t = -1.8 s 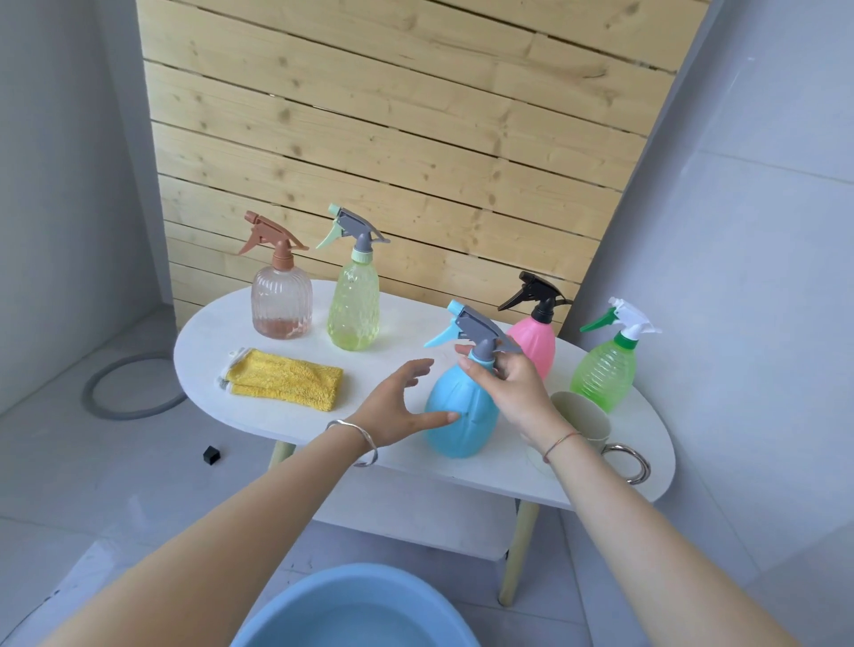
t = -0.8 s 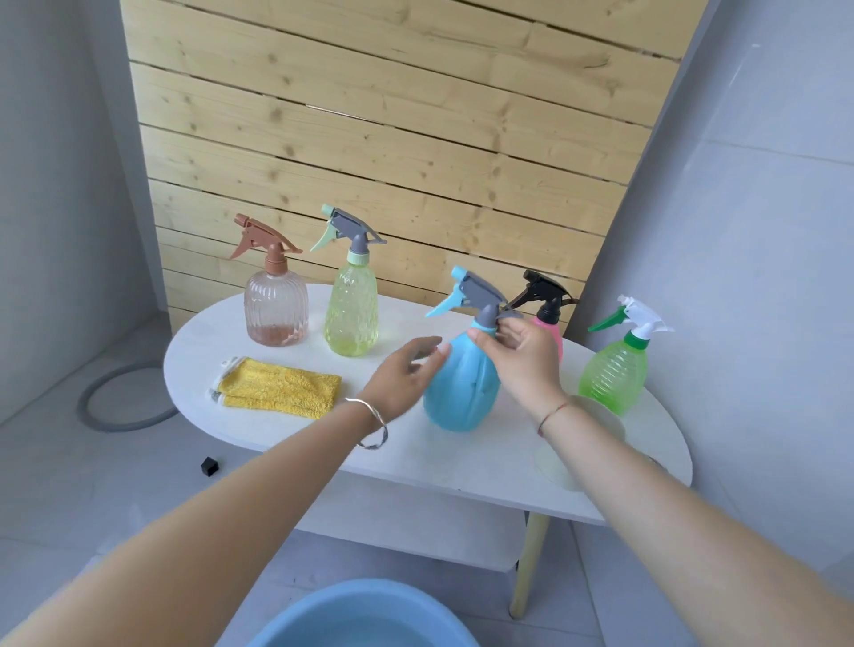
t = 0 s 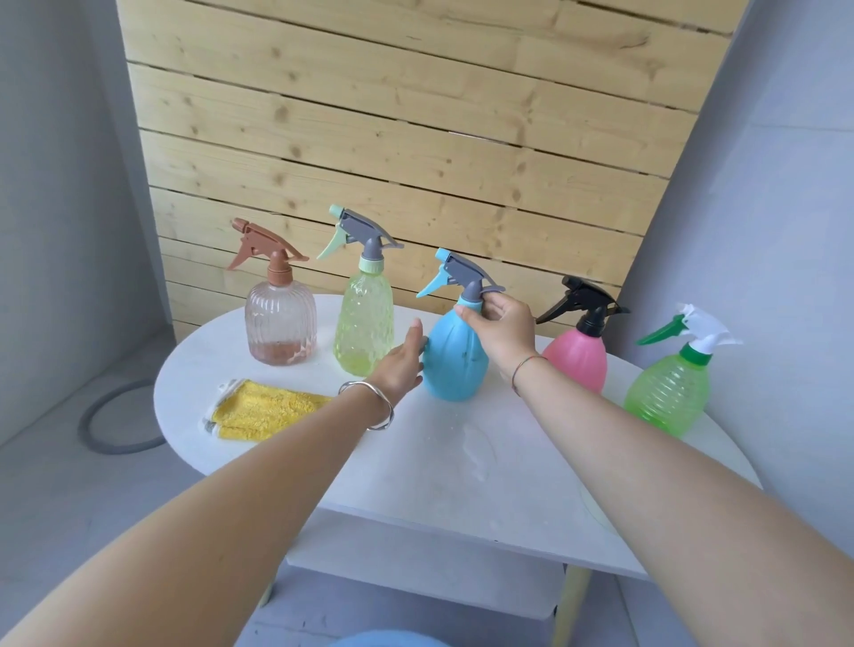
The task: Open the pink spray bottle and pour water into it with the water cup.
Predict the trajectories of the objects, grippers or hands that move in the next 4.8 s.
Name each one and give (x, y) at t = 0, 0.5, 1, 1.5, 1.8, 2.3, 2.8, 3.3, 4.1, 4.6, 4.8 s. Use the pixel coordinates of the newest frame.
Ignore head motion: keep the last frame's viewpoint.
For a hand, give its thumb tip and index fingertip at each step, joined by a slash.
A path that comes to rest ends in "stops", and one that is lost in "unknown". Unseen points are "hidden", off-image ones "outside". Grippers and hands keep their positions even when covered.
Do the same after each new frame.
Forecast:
pink bottle: (576, 362) (576, 362) (596, 370) (684, 482) outside hidden hidden hidden (487, 589) (359, 485) (367, 493)
black spray nozzle: (586, 300) (586, 300) (605, 258) (656, 212) (818, 169) outside hidden outside outside (457, 426) (451, 440)
left hand: (418, 318)/(426, 337) (487, 329)/(493, 335) (587, 388)/(528, 333) (691, 498)/(554, 363) (596, 443)/(558, 407) (820, 519)/(599, 432) unknown
right hand: (455, 308)/(462, 305) (584, 316)/(645, 318) (579, 291)/(603, 291) (624, 301)/(646, 296) (769, 295)/(706, 244) unknown

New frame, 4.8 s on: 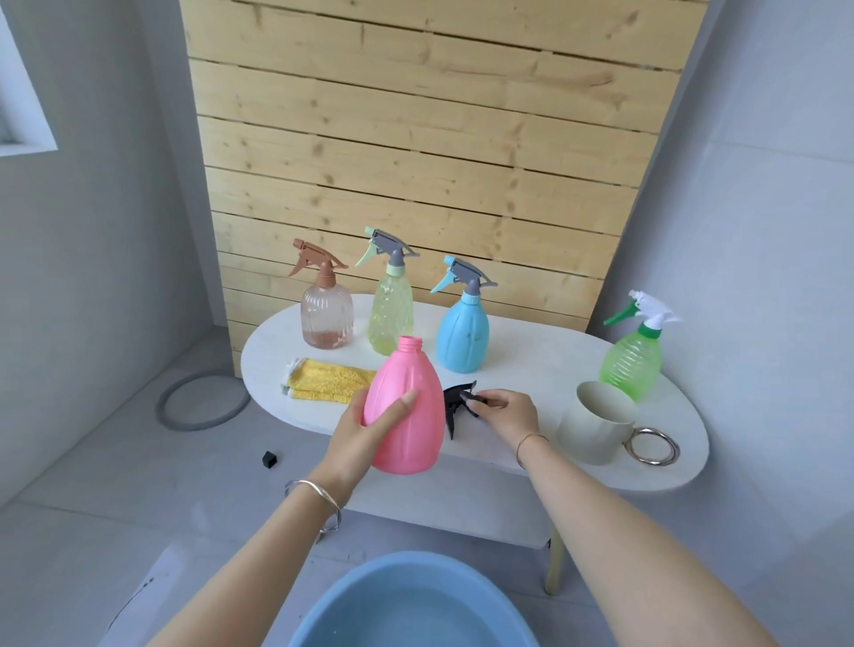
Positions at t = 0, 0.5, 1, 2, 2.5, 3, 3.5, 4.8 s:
pink bottle: (404, 408) (419, 428) (431, 460) outside outside outside outside outside
cream cup with metal ring handle: (596, 422) (596, 422) (618, 420) outside outside outside outside outside
left hand: (411, 396)/(396, 379) (429, 418)/(410, 398) (448, 454)/(420, 421) outside outside outside outside outside
right hand: (466, 404)/(471, 400) (553, 356)/(553, 351) (655, 456)/(649, 466) outside outside outside outside outside

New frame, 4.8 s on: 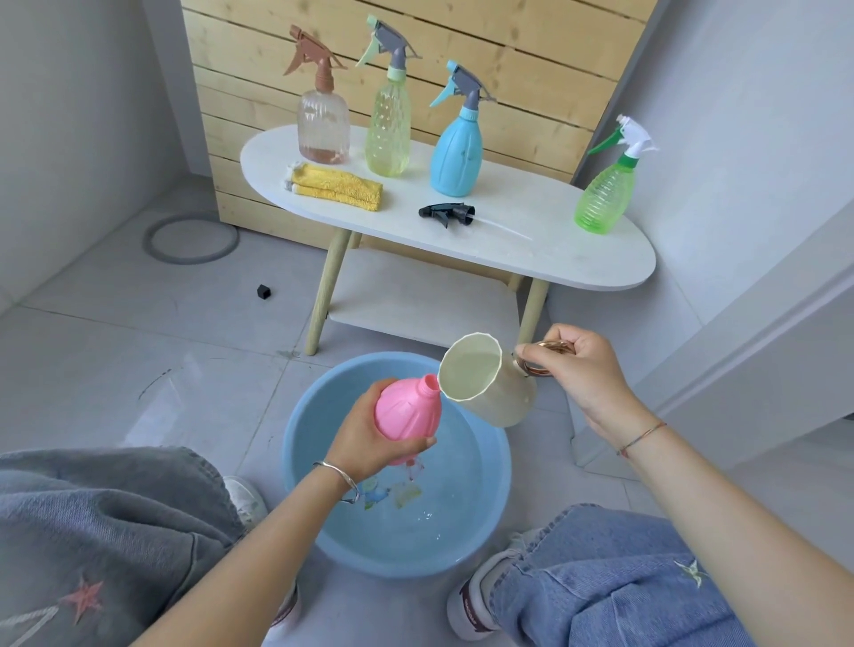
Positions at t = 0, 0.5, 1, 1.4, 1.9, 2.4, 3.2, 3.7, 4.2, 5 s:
pink bottle: (407, 410) (408, 414) (409, 417) (412, 420) (414, 422) (415, 425) (414, 426) (382, 409) (352, 404) (348, 402)
cream cup with metal ring handle: (487, 379) (493, 376) (498, 370) (497, 369) (490, 372) (480, 371) (464, 364) (470, 386) (448, 473) (413, 474)
left hand: (433, 442)/(406, 386) (432, 446)/(405, 390) (433, 448)/(404, 394) (435, 451)/(407, 397) (438, 453)/(410, 401) (438, 458)/(410, 403) (439, 457)/(410, 406) (411, 423)/(376, 384) (381, 413)/(344, 378) (376, 410)/(339, 377)
right hand: (515, 349)/(545, 364) (520, 348)/(550, 359) (521, 342)/(553, 354) (515, 344)/(545, 353) (508, 350)/(543, 354) (496, 351)/(528, 355) (473, 360)/(500, 362) (482, 355)/(512, 370) (444, 453)/(463, 464) (435, 460)/(451, 466)

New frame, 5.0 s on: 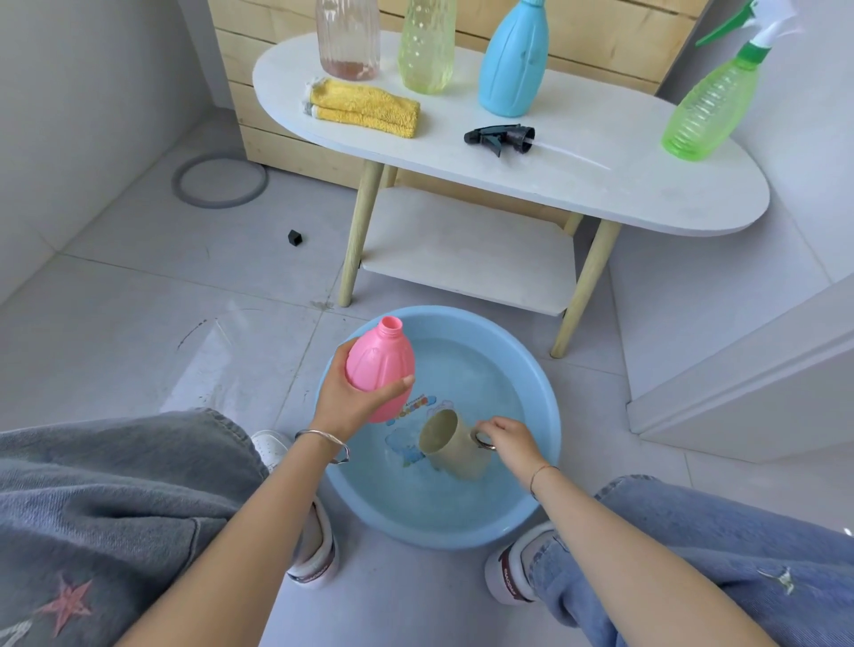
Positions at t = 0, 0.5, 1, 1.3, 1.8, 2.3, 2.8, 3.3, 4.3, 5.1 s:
pink bottle: (380, 368) (387, 349) (440, 361) (452, 371) (459, 378) (459, 384) (460, 388) (462, 391) (457, 397) (428, 378)
cream cup with metal ring handle: (452, 443) (482, 351) (548, 312) (556, 330) (563, 338) (573, 329) (574, 328) (567, 326) (538, 322) (523, 333)
left hand: (412, 380)/(371, 338) (426, 365)/(376, 320) (480, 385)/(436, 330) (484, 398)/(444, 343) (491, 411)/(454, 348) (489, 415)/(453, 355) (490, 419)/(455, 360) (492, 423)/(456, 364) (490, 422)/(452, 365) (467, 397)/(421, 348)
right hand: (477, 428)/(494, 437) (531, 333)/(538, 346) (609, 272)/(621, 284) (608, 284)/(662, 309) (602, 286)/(663, 305) (604, 278)/(657, 295) (596, 281)/(647, 296) (577, 281)/(631, 294) (532, 302)/(591, 300) (548, 284)/(588, 306)

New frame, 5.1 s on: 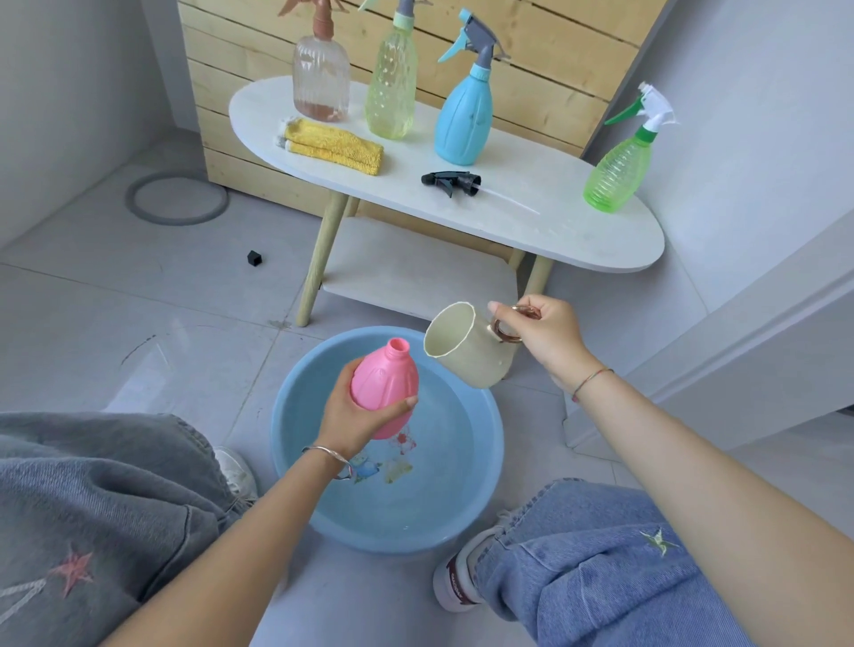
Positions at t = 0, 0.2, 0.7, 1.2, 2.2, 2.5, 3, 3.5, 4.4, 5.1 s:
pink bottle: (384, 386) (370, 376) (351, 379) (347, 378) (380, 371) (399, 373) (411, 388) (411, 394) stops
cream cup with metal ring handle: (468, 344) (456, 385) (439, 457) (419, 468) (476, 333) (490, 331) (501, 340) (509, 334) (493, 335) (471, 330)
left hand: (419, 401)/(379, 359) (403, 387)/(362, 349) (380, 388)/(343, 353) (376, 387)/(338, 352) (416, 385)/(374, 342) (432, 392)/(392, 344) (439, 413)/(407, 364) (441, 418)/(408, 368) stops
right hand: (489, 304)/(520, 322) (461, 352)/(485, 369) (433, 432)/(448, 445) (423, 445)/(439, 456) (517, 307)/(547, 325) (529, 295)/(567, 309) (529, 301)/(564, 310) (530, 296)/(562, 304) (505, 303)/(540, 307) (476, 311)/(511, 308)

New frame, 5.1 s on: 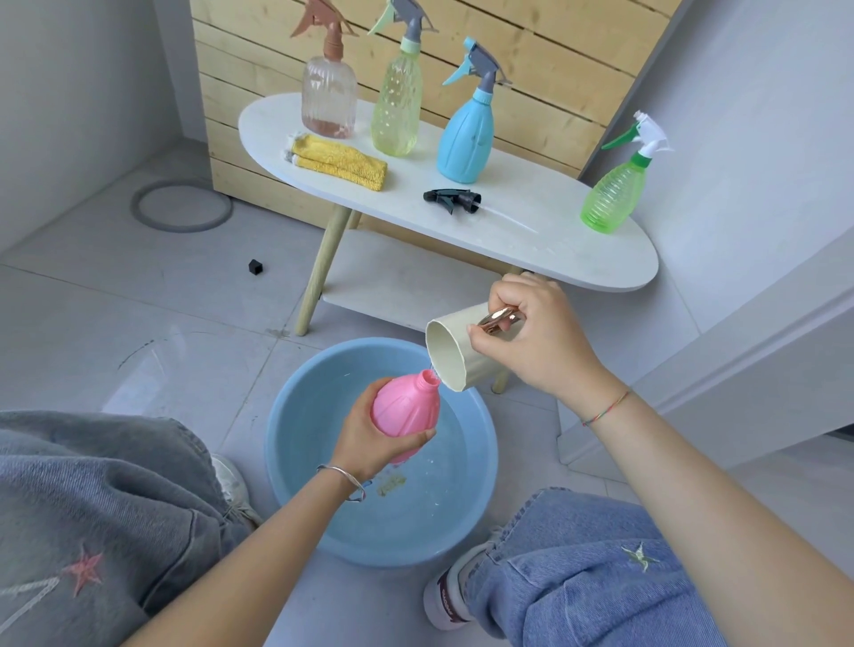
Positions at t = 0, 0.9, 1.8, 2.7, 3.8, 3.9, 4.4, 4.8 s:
pink bottle: (406, 411) (376, 397) (345, 393) (356, 389) (406, 412) stops
cream cup with metal ring handle: (468, 344) (456, 406) (413, 488) (433, 411) (486, 363) stops
left hand: (432, 433)/(402, 384) (408, 410)/(371, 370) (374, 402)/(336, 366) (384, 398)/(346, 363) (431, 438)/(403, 386) stops
right hand: (474, 327)/(508, 324) (466, 382)/(489, 388) (416, 467)/(430, 474) (464, 395)/(474, 405) (518, 331)/(552, 340) (514, 332)/(548, 341) (506, 330)/(542, 341) (506, 326)/(542, 335)

